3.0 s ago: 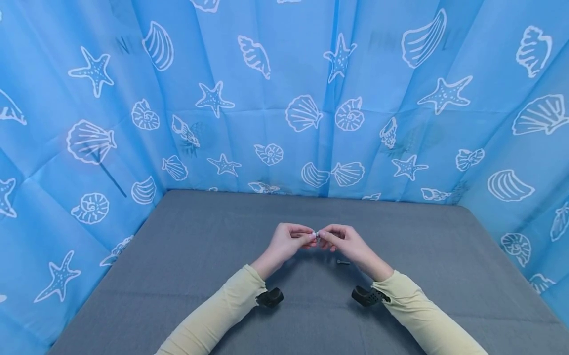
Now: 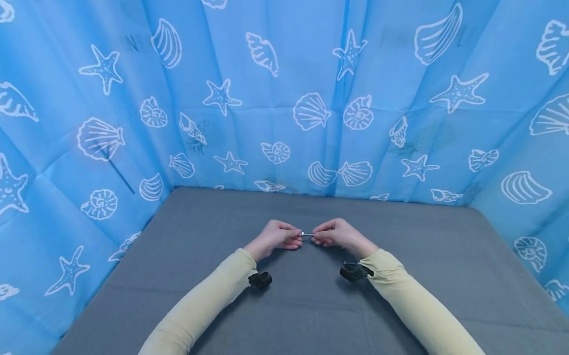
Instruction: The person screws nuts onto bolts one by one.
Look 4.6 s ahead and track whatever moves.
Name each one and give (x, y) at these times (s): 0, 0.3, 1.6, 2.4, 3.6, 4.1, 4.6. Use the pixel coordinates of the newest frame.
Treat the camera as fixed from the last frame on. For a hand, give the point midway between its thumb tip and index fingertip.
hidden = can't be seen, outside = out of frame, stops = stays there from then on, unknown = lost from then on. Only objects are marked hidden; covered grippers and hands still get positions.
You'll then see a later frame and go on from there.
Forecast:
left hand: (307, 233) (305, 228) (305, 227) (340, 238) (351, 247) stops
right hand: (319, 234) (318, 231) (327, 223) (377, 231) (372, 250) stops

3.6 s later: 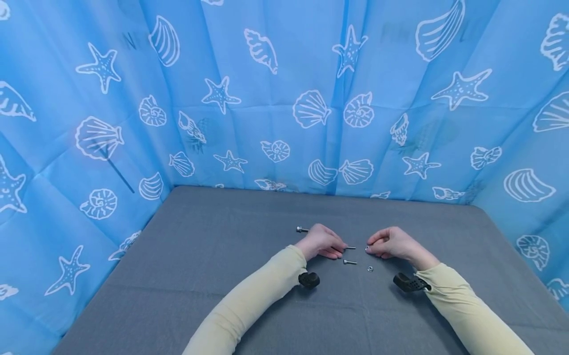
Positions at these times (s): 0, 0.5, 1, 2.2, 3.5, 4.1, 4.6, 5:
thin silver bolt: (349, 248) (350, 248) (349, 247) (327, 229) (322, 225) stops
small silver hex nut: (367, 248) (367, 249) (368, 247) (341, 226) (331, 224) stops
left hand: (351, 246) (350, 249) (349, 249) (328, 231) (323, 224) stops
right hand: (372, 248) (372, 250) (374, 248) (346, 226) (336, 225) stops

